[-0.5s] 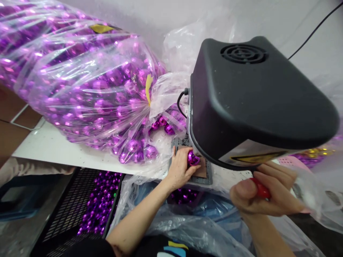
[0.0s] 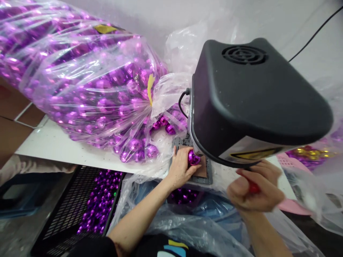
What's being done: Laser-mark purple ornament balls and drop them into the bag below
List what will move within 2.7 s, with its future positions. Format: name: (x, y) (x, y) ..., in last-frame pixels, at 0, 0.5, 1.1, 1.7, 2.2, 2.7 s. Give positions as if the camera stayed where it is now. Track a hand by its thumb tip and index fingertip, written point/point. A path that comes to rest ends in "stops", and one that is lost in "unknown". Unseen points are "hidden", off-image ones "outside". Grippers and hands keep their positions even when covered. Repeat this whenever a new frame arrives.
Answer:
red-handled press lever: (252, 186) (303, 171) (304, 170) (312, 107) (315, 104) (315, 105)
purple ornament ball: (194, 158) (184, 196) hidden hidden hidden hidden
purple ornament ball: (170, 129) (170, 129) (166, 140) (187, 156) (191, 155) (193, 158)
left hand: (197, 163)/(196, 152) (181, 161)/(181, 152) (173, 143)/(165, 132) (193, 160)/(189, 148) (195, 161)/(193, 149) (195, 164)/(195, 152)
right hand: (232, 170)/(235, 170) (260, 157)/(256, 153) (272, 154)/(261, 144) (280, 93)/(273, 99) (290, 91)/(276, 103) (287, 94)/(277, 101)

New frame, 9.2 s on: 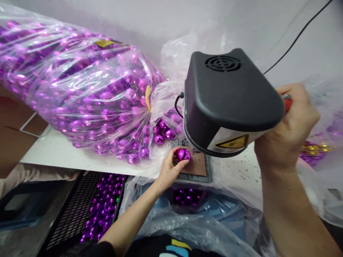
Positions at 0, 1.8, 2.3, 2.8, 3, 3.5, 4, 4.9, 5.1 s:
red-handled press lever: (286, 103) hidden (253, 180) (270, 172) (295, 136) (294, 137) (297, 118) (287, 99) (287, 99)
purple ornament ball: (182, 157) (193, 157) (193, 158) (193, 158) (190, 165) hidden hidden hidden hidden
purple ornament ball: (159, 139) (159, 139) (159, 139) (159, 139) (159, 139) (160, 139) (177, 157) (138, 169) hidden
left hand: (187, 159)/(182, 148) (200, 164)/(196, 152) (199, 164)/(195, 151) (197, 163)/(194, 151) (196, 172)/(192, 155) (163, 143)/(161, 133) (174, 154)/(179, 149) (134, 165)/(139, 160) (106, 171)/(98, 165)

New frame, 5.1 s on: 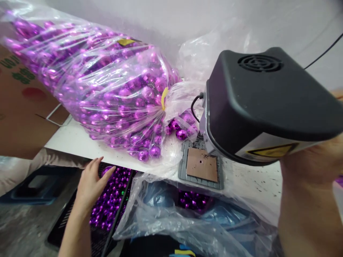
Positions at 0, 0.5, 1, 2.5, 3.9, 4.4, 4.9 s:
red-handled press lever: (338, 106) (339, 105) (340, 104) outside hidden (276, 191) hidden
purple ornament ball: (181, 134) (182, 134) (180, 135) (205, 160) stops
left hand: (118, 164)/(112, 157) (185, 135)/(180, 131) (186, 138)/(178, 129) (211, 166)/(208, 156) (211, 167)/(208, 154) (211, 167)/(209, 154) (209, 167)/(207, 157)
right hand: (315, 97)/(293, 105) (307, 98)/(296, 107) (314, 94)/(295, 106) (318, 99)/(296, 106) unknown

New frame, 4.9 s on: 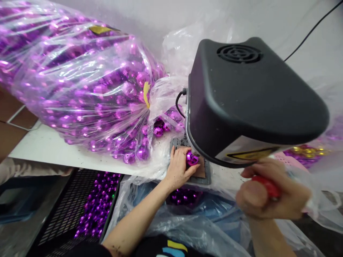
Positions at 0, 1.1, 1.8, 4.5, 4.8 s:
red-handled press lever: hidden (316, 110) (313, 102) (278, 182) (307, 163)
purple ornament ball: (159, 131) (165, 137) (184, 153) (192, 159) (188, 182)
left hand: (196, 164)/(194, 154) (170, 140)/(164, 132) (187, 155)/(185, 146) (197, 165)/(193, 152) (194, 189)/(190, 167)

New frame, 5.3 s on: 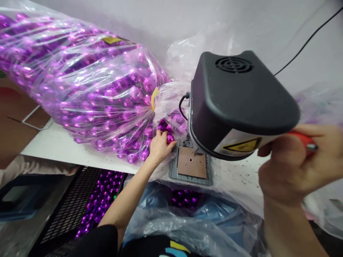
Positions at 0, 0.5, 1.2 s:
red-handled press lever: (304, 141) (298, 102) (298, 107)
purple ornament ball: (169, 138) (180, 151) (194, 158)
left hand: (174, 140)/(168, 135) (180, 149)/(180, 145) (198, 164)/(196, 156)
right hand: (283, 131)/(268, 127) (277, 95)/(266, 106) (273, 97)/(265, 104)

